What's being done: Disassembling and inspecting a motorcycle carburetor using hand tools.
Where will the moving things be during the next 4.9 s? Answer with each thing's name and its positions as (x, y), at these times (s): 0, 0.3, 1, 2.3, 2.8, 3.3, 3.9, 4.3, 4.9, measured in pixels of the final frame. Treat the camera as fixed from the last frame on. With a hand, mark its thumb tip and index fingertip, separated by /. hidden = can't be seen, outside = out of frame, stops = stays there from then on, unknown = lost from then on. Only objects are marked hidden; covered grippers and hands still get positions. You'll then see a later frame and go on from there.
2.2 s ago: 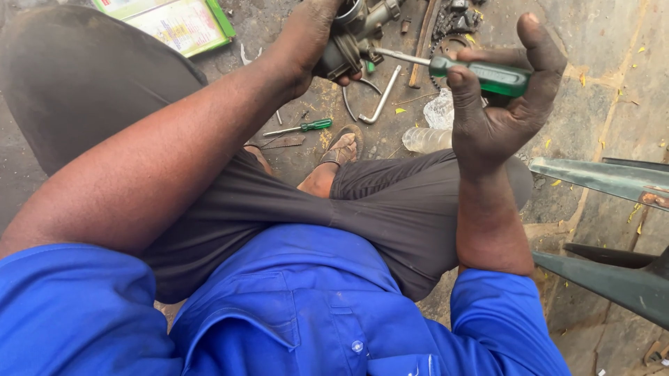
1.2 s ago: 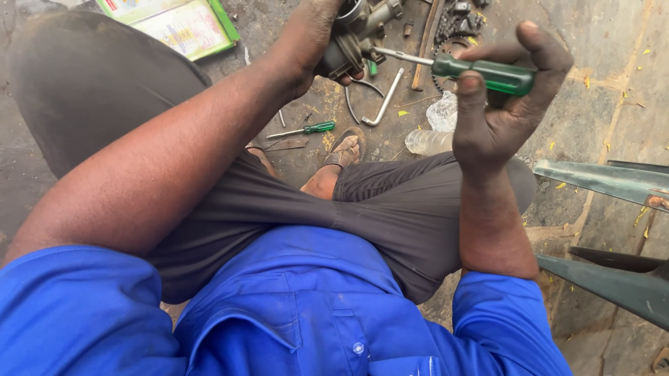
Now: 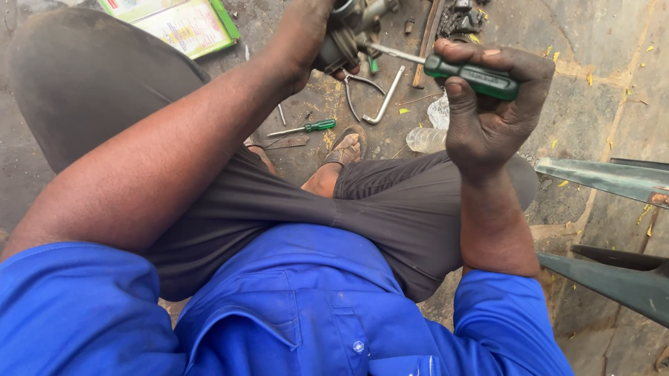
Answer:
metal motorcycle carburetor: (345, 31) (343, 27) (346, 26) (344, 23) (351, 16) (348, 21) stops
large green-handled screwdriver: (450, 70) (447, 61) (455, 64) (448, 70) (464, 67) (464, 65) (460, 71) (452, 79) (458, 72)
left hand: outside/(357, 18) outside/(349, 8) outside/(355, 8) outside/(359, 6) outside stops
right hand: (448, 81)/(494, 57) (463, 64)/(494, 48) (466, 71)/(507, 39) (463, 78)/(523, 31) (459, 80)/(525, 34) (462, 79)/(523, 28) (448, 88)/(512, 45) (440, 98)/(479, 71) (460, 86)/(486, 64)

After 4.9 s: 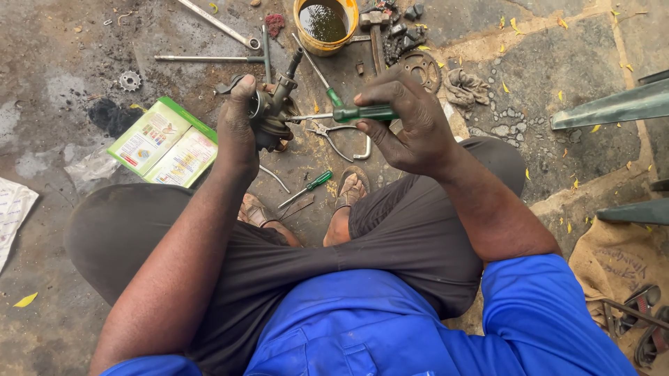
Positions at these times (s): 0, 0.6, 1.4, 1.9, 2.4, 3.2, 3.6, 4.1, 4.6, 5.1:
large green-handled screwdriver: (347, 114) (347, 112) (351, 110) (344, 108) (348, 107) (349, 106) (346, 108) (344, 107) (348, 104) (373, 97)
left hand: (244, 81)/(272, 91) (244, 81)/(273, 92) (249, 80)/(275, 101) (236, 77)/(263, 96) (245, 78)/(271, 92) (237, 77)/(270, 100) (239, 79)/(272, 99) (233, 82)/(271, 100) (226, 82)/(266, 90) (217, 83)/(269, 89)
right hand: (355, 122)/(364, 97) (355, 120)/(367, 90) (359, 113)/(375, 77) (356, 116)/(375, 99) (360, 111)/(379, 96) (363, 104)/(372, 96) (358, 105)/(371, 98) (351, 110)/(369, 94) (363, 101)/(372, 92) (391, 85)/(399, 82)

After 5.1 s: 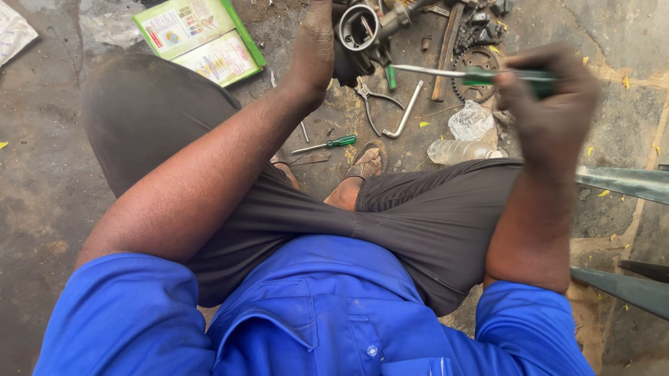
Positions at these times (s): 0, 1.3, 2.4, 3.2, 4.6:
metal motorcycle carburetor: (361, 35) (385, 133) (384, 138) (382, 146) (379, 141)
left hand: outside/(362, 18) (401, 85)/(391, 120) (406, 95)/(388, 130) (413, 104)/(395, 139) (403, 84)/(392, 120)
right hand: (504, 71)/(512, 73) (424, 111)/(426, 94) (406, 111)/(411, 105) (406, 117)/(407, 114) (403, 119)/(403, 111)

